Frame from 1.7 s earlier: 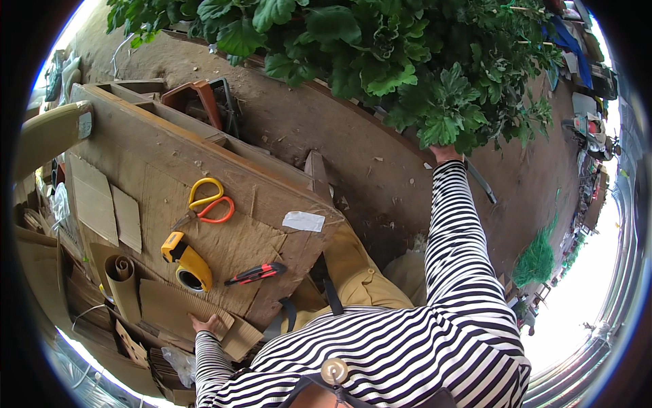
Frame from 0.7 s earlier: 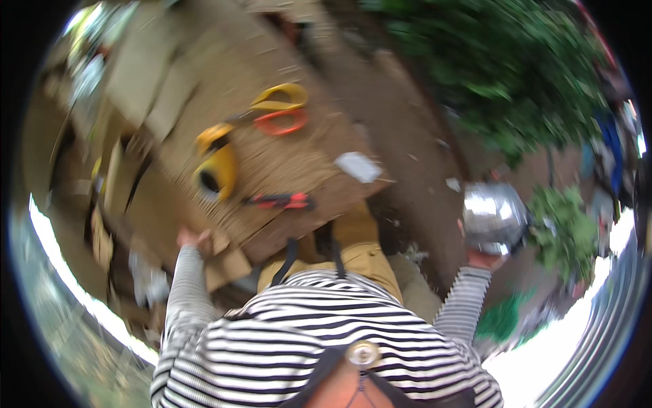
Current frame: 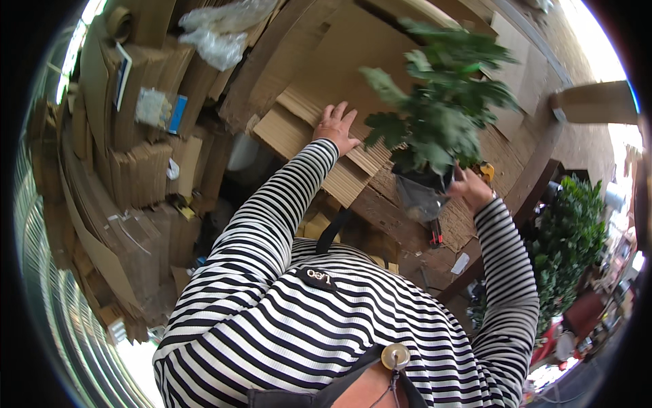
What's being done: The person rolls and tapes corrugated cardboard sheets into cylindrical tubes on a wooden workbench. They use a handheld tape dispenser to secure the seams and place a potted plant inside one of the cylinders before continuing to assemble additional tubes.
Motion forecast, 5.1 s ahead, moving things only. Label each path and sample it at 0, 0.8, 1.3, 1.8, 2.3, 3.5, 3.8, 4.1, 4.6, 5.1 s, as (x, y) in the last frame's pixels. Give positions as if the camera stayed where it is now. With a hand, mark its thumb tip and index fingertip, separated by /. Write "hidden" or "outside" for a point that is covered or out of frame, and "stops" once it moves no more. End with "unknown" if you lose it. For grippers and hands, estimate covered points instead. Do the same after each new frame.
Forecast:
leafy plant in plastic-wrapped black pot: (435, 138) (366, 124) (342, 119) (334, 125) (332, 129) (335, 121) stops
corrugated cardboard wrapping sheet: (351, 87) (369, 83) stops
left hand: (352, 142)/(349, 112) (353, 158)/(353, 147) (359, 133)/(366, 124) (352, 125)/(348, 116) (338, 125)/(347, 118) (347, 123)/(349, 114) (346, 131)/(345, 111) (340, 121)/(341, 110) (343, 118)/(342, 115) (341, 121)/(345, 114)
right hand: (443, 184)/(438, 166) (392, 155)/(405, 121) (374, 153)/(400, 120) (368, 166)/(387, 131) (361, 171)/(385, 133) (368, 155)/(391, 121) stops

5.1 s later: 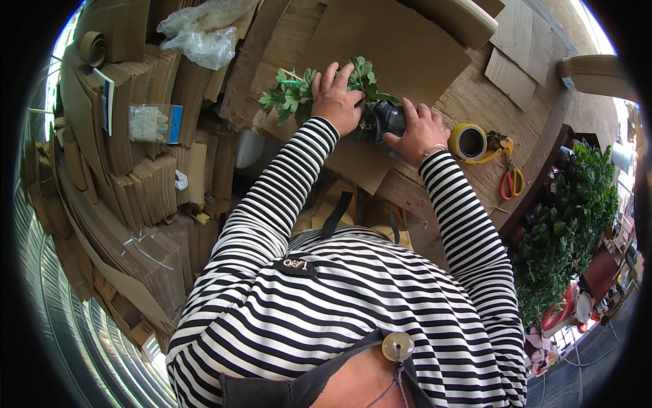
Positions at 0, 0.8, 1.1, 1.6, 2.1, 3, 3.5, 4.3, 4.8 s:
leafy plant in plastic-wrapped black pot: (354, 104) (355, 102) (355, 102) (355, 102) (349, 101) (381, 101) (388, 102) (379, 100) (360, 113)
corrugated cardboard wrapping sheet: (380, 61) (380, 61) (380, 61) (380, 61) (380, 61) (382, 60) (378, 58) (374, 71) (360, 77)
left hand: (358, 105)/(360, 98) (364, 92)/(363, 90) (357, 105)/(358, 98) (360, 94)/(359, 93) (360, 161)/(363, 153) (381, 123)/(389, 120) (388, 140)/(387, 131) (389, 167)/(390, 161) (384, 171)/(385, 172)

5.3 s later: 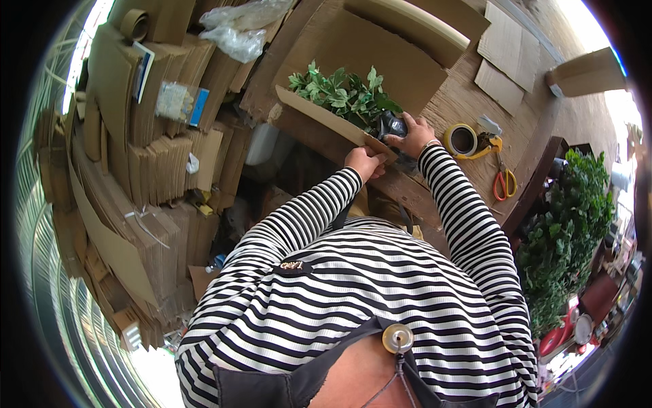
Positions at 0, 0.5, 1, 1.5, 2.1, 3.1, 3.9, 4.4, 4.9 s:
leafy plant in plastic-wrapped black pot: (357, 106) (361, 105) (365, 96) (365, 86) (353, 80) (357, 65) (452, 144) (446, 129) (448, 109)
corrugated cardboard wrapping sheet: (372, 82) (371, 83) (380, 75) (372, 69) (359, 80) (364, 84) (382, 82) (367, 55) (381, 43)
left hand: (384, 155)/(382, 157) (390, 152)/(381, 159) (382, 140)/(390, 127) (390, 129)/(390, 121) (403, 111)/(397, 108) (410, 90)/(403, 86) (406, 69)/(397, 70) (411, 118)/(428, 87) (406, 117)/(428, 85)
right hand: (386, 139)/(406, 112) (391, 145)/(406, 113) (391, 134)/(408, 109) (399, 135)/(411, 108) (390, 157)/(411, 119) (415, 148)/(436, 105) (440, 144)/(448, 101) (430, 126)/(432, 97) (407, 130)/(432, 95)

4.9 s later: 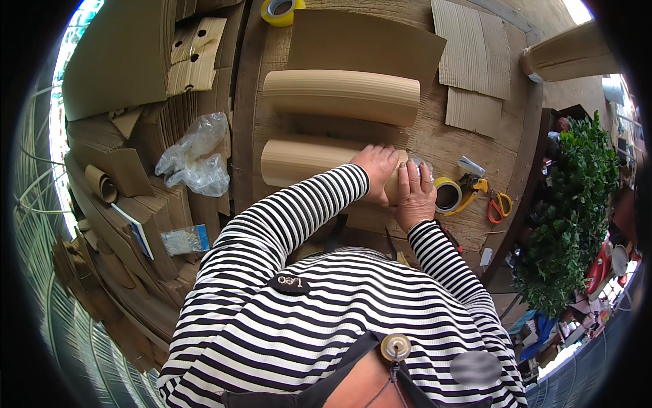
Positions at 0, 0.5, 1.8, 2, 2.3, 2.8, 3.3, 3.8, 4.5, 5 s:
leafy plant in plastic-wrapped black pot: (423, 171) (422, 167) (413, 161) (414, 137) (415, 139) (410, 199) (412, 224) hidden hidden hidden
corrugated cardboard wrapping sheet: (331, 163) (329, 164) (335, 132) (345, 131) (351, 132) (334, 193) (342, 225) (337, 209) (372, 182) (357, 198)
left hand: (384, 201)/(395, 151) (385, 194)/(394, 148) (383, 165)/(393, 118) (382, 150)/(391, 110) (383, 147)/(396, 112) (379, 216)/(388, 171) (381, 245)/(390, 203) (402, 218)/(400, 207) (432, 196)/(430, 181) (414, 207)/(411, 194)
right hand: (389, 204)/(403, 165) (392, 196)/(401, 157) (396, 156)/(404, 127) (406, 137)/(430, 121) (421, 150)/(415, 146) (411, 213)/(412, 198) (389, 259)/(405, 235) (405, 234)/(406, 197) (429, 226)/(429, 183) (405, 233)/(404, 196)

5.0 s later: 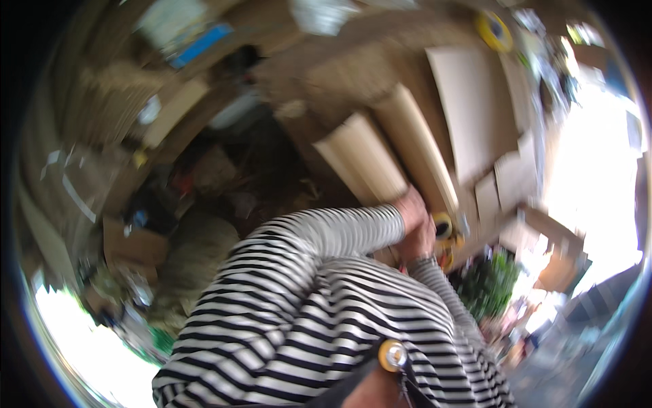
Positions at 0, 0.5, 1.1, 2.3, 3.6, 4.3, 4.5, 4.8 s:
corrugated cardboard wrapping sheet: (369, 168) (368, 173) (377, 178) (355, 168) (358, 176) (363, 177) stops
yellow tape dispenser: (444, 230) (444, 230) (443, 210) (472, 223) stops
red and black utility knife: (405, 255) (405, 255) (405, 255) (393, 134) hidden (431, 238) (448, 231) (448, 231)
left hand: (412, 217)/(413, 206) (374, 225)/(408, 191) (371, 219)/(408, 188) (371, 225)/(399, 199) (370, 227)/(403, 203) (369, 225)/(402, 199) stops
right hand: (389, 231)/(417, 204) (414, 233)/(432, 228) (438, 217)/(438, 219) (396, 149)/(393, 121) (403, 187)/(394, 160) (427, 242)/(425, 222) (433, 197)/(439, 184) (434, 179)/(437, 167)

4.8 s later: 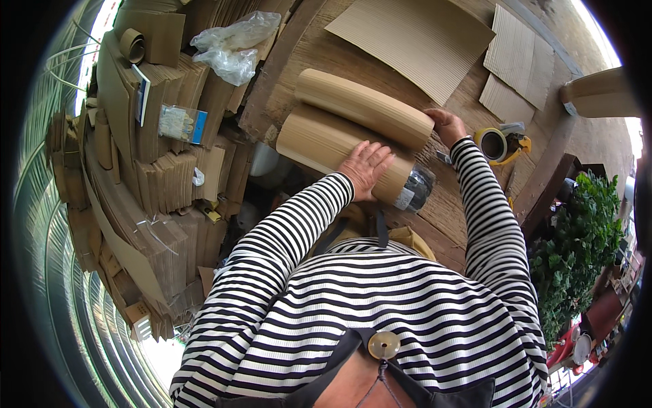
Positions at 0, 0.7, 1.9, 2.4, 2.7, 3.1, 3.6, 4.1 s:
leafy plant in plastic-wrapped black pot: (416, 189) (416, 191) (425, 194) (421, 200) (415, 184) (408, 183) (402, 191) (403, 190)
corrugated cardboard wrapping sheet: (342, 153) (339, 156) (343, 165) (338, 169) (330, 157) (332, 158) (332, 179) (326, 181)
curled corrugated cardboard offcut: (367, 107) (305, 84) (360, 37) stops
yellow tape dispenser: (499, 145) (499, 145) (499, 145) (499, 145) (499, 145) (499, 145) (497, 143) (492, 163)
left hand: (374, 198)/(389, 157) (374, 197)/(390, 163) (397, 158)/(394, 156) (398, 164)/(397, 164) (392, 152)/(392, 153) (366, 173)/(386, 157) (364, 199)/(379, 173) (367, 199)/(384, 172)
right hand: (429, 122)/(423, 109) (342, 49)/(332, 41) (381, 203)/(395, 161) (373, 209)/(387, 173) (380, 189)/(378, 166) (372, 190)/(373, 170) (480, 148)/(501, 162) (493, 171)/(496, 162)

